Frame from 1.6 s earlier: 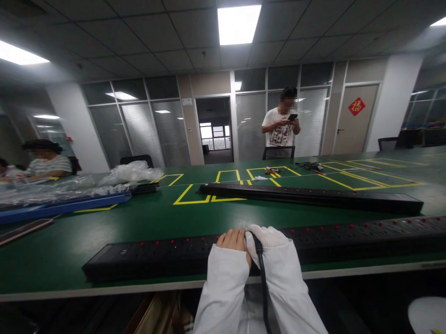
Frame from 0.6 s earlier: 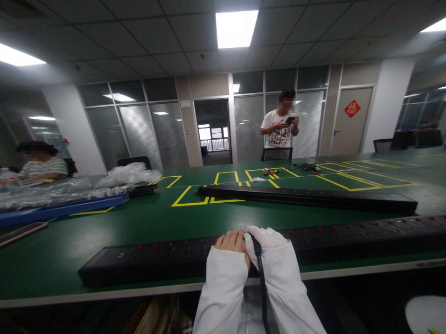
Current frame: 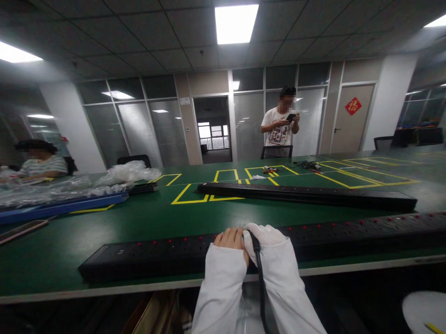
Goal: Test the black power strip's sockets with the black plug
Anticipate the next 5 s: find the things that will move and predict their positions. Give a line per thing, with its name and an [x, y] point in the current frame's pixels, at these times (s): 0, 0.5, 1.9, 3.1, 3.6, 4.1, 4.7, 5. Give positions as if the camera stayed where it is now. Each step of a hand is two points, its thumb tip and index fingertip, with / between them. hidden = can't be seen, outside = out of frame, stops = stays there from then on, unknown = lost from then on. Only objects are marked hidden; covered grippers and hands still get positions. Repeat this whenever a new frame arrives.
black plug with cable: [255, 243] [256, 245] [255, 242] [257, 237] [259, 236] [278, 233] [277, 229] [274, 233]
right hand: [247, 237]/[252, 225] [246, 237]/[251, 225] [247, 236]/[254, 228] [246, 233]/[253, 225] [250, 228]/[253, 225] [275, 228]/[278, 221] [269, 226]/[272, 220] [263, 227]/[267, 220]

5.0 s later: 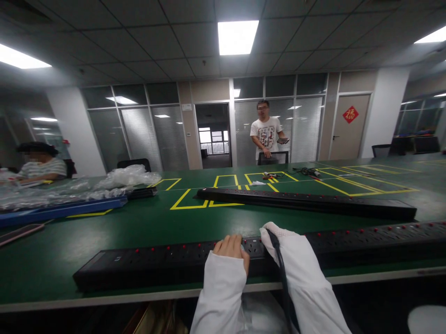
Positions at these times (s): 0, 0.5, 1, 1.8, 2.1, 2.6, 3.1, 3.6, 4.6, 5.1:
black plug with cable: [274, 240] [273, 246] [273, 252] [272, 251] [252, 252] [244, 253] stops
long black power strip with red lights: [261, 258] [261, 258] [260, 259] [260, 258] [241, 258] stops
left hand: [239, 249]/[242, 234] [238, 249]/[242, 235] [238, 249]/[242, 234] [238, 249]/[242, 235] [219, 248]/[227, 235] [229, 250]/[235, 235] [227, 245]/[230, 237] stops
right hand: [263, 234]/[267, 227] [261, 240]/[267, 232] [261, 242]/[267, 231] [262, 239]/[263, 235] [245, 241]/[246, 236] [236, 243]/[237, 237] [233, 244]/[236, 238] [233, 245]/[236, 238] [235, 243]/[236, 236] [236, 243]/[237, 237]

